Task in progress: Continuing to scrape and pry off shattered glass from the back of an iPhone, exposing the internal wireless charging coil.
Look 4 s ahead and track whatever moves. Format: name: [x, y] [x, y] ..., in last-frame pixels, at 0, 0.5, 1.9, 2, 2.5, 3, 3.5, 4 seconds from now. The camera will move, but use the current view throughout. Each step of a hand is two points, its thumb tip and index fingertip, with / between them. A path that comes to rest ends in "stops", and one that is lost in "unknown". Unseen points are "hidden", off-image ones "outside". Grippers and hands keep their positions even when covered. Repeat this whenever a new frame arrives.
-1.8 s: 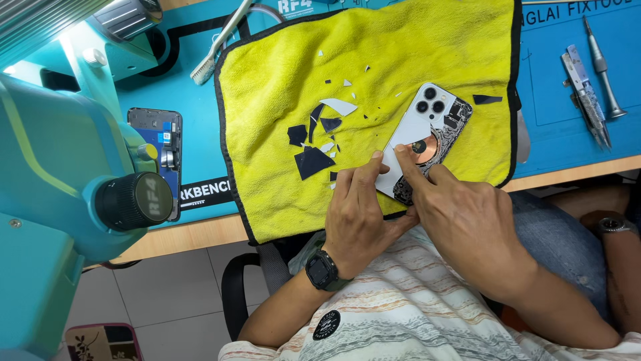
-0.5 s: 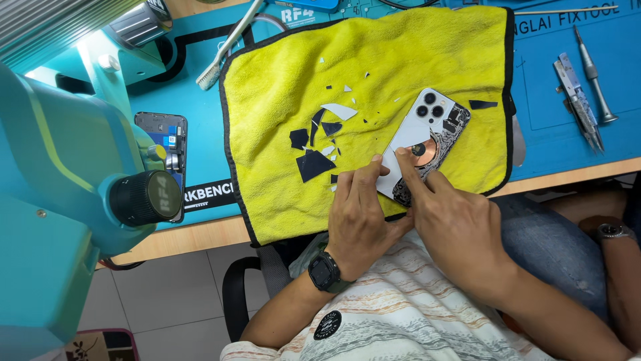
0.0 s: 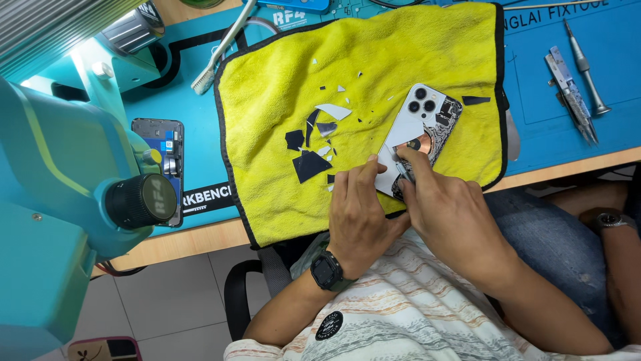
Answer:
white iPhone with broken back: [418, 143] [441, 137] [430, 128] stops
black-handled scraper blade: [403, 170] [428, 186] [447, 170] [445, 168] [444, 164] stops
white angular glass shard: [405, 128] [405, 128] [401, 135] [402, 136] [408, 146] [409, 148] stops
left hand: [413, 191]/[376, 159] [391, 184]/[414, 148] [403, 151]/[431, 117] [403, 155]/[428, 117] [399, 145]/[420, 133] [401, 145]/[417, 135] [403, 145]/[418, 136] [410, 143]/[431, 137]
right hand: [403, 185]/[399, 150] [425, 195]/[434, 183] [456, 180]/[452, 171] [457, 175]/[452, 170] [456, 169]/[449, 162] [454, 169]/[448, 163] [461, 167]/[452, 162] [473, 167]/[457, 163]

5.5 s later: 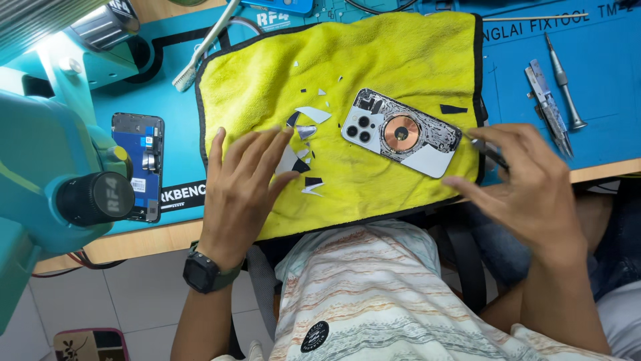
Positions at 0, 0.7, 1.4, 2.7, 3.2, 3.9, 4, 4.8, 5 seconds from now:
white iPhone with broken back: [403, 133] [418, 143] [404, 157] stops
black-handled scraper blade: [489, 152] [482, 156] [483, 197] [406, 195] [410, 187] [402, 183] [400, 181] [388, 173] [388, 173]
left hand: [298, 173]/[289, 130] [417, 229]/[354, 147] [397, 200]/[373, 115] [381, 198]/[343, 149] [380, 199]/[348, 152] [381, 200]/[349, 152] [379, 200]/[349, 152] [375, 201]/[371, 165] [374, 203]/[369, 161]
right hand: [443, 184]/[470, 132] [424, 189]/[473, 145] [484, 206]/[491, 167] [426, 208]/[407, 191] [430, 202]/[415, 185] [423, 195]/[406, 179] [422, 192]/[403, 176] [438, 192]/[389, 164] [436, 195]/[391, 165]

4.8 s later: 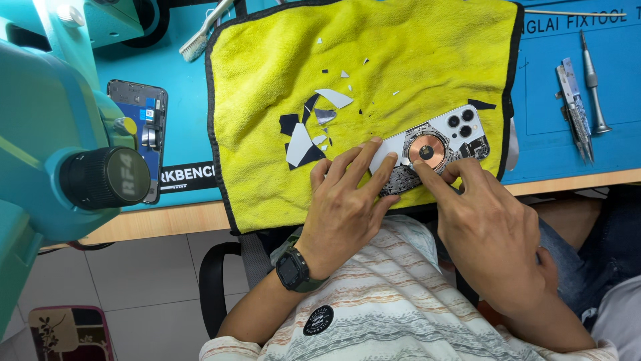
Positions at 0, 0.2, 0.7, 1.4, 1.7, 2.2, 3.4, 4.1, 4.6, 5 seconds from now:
black-handled scraper blade: [414, 167] [413, 167] [450, 182] [423, 170] [438, 175] [457, 160] [419, 159] [437, 166] [433, 170] [436, 165]
large white glass shard with black underside: [389, 150] [389, 150] [389, 150] [388, 134] [311, 103] [311, 121] stops
left hand: [395, 195]/[396, 157] [394, 198]/[395, 153] [393, 198]/[396, 150] [376, 141]/[377, 138] [333, 124]/[334, 103] [398, 205]/[370, 145] [392, 197]/[362, 159] [392, 197]/[362, 159] [390, 199]/[359, 152] [391, 199]/[358, 151]
right hand: [465, 190]/[417, 158] [462, 193]/[418, 159] [464, 195]/[422, 161] [458, 184]/[429, 168] [466, 184]/[445, 173] [451, 162]/[418, 158] [429, 151]/[408, 155] [447, 159]/[412, 160] [458, 165]/[410, 167] [447, 159]/[411, 159]

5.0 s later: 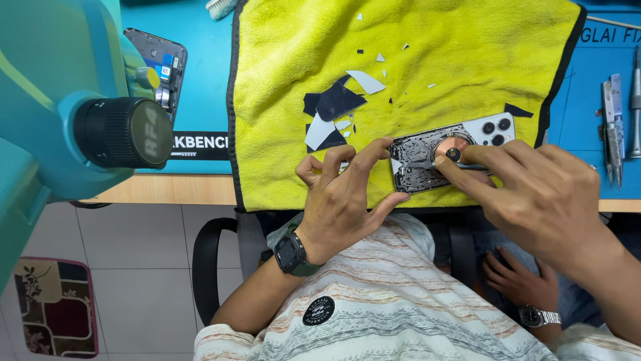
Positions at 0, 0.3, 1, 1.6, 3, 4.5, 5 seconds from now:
white iPhone with broken back: [453, 151] [447, 152] [439, 155] [451, 153] [443, 155] [440, 160] [442, 154]
black-handled scraper blade: [465, 166] [448, 155] [438, 153] [468, 163] [445, 161] [456, 149] [442, 159]
left hand: [411, 196]/[386, 141] [408, 195]/[385, 142] [408, 197]/[383, 142] [379, 165]/[397, 170] [339, 155]/[364, 163] [400, 192]/[387, 144] [400, 190]/[387, 147]
right hand: [477, 161]/[439, 156] [474, 144]/[436, 150] [461, 140]/[425, 149] [488, 161]/[448, 153] [445, 162]/[434, 155] [463, 142]/[435, 149] [452, 156]/[429, 159]

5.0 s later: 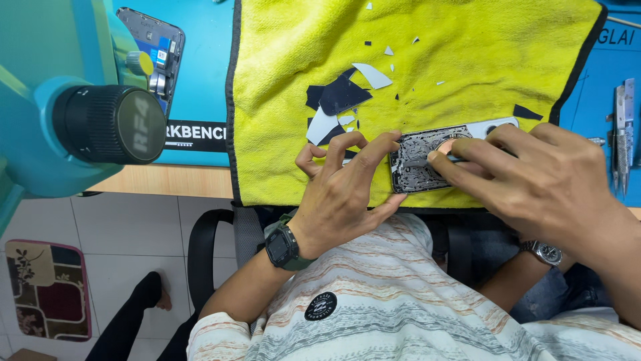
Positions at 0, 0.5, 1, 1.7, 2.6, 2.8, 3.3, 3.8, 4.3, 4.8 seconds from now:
black-handled scraper blade: [451, 158] [447, 159] [452, 163] [454, 160] [464, 161] [459, 168] [466, 172] [460, 180] stops
right hand: [461, 156]/[437, 158] [468, 153]/[435, 157] [448, 160]/[431, 157] [452, 160]/[432, 155] [459, 161]/[432, 159] [455, 162]/[429, 162] [477, 162]/[427, 162] [470, 178]/[425, 169] [455, 172]/[425, 172] [450, 170]/[422, 167]

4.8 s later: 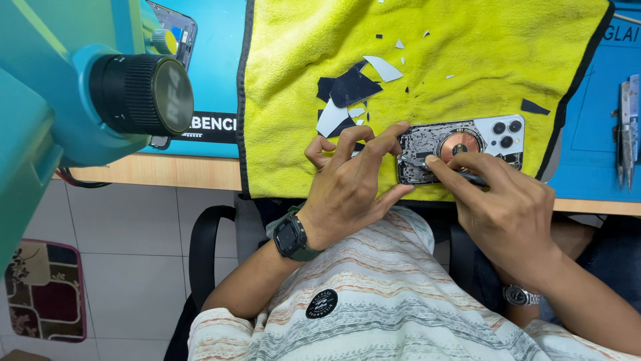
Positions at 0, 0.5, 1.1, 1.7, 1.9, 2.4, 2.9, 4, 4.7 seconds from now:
black-handled scraper blade: [465, 175] [463, 172] [469, 179] [463, 177] [472, 179] [496, 168] [518, 171] [462, 187] [451, 182]
left hand: [415, 184]/[404, 127] [415, 184]/[404, 127] [416, 184]/[404, 127] [413, 184]/[405, 131] [415, 184]/[404, 131] [410, 161]/[406, 159] [381, 157]/[398, 177] [392, 157]/[390, 165] [379, 169]/[380, 174]
right hand: [456, 164]/[429, 160] [469, 164]/[431, 164] [455, 166]/[433, 159] [444, 166]/[430, 166] [451, 164]/[434, 156] [501, 171]/[503, 156] [518, 174]/[526, 160] [432, 181]/[447, 165] [427, 182]/[442, 165]

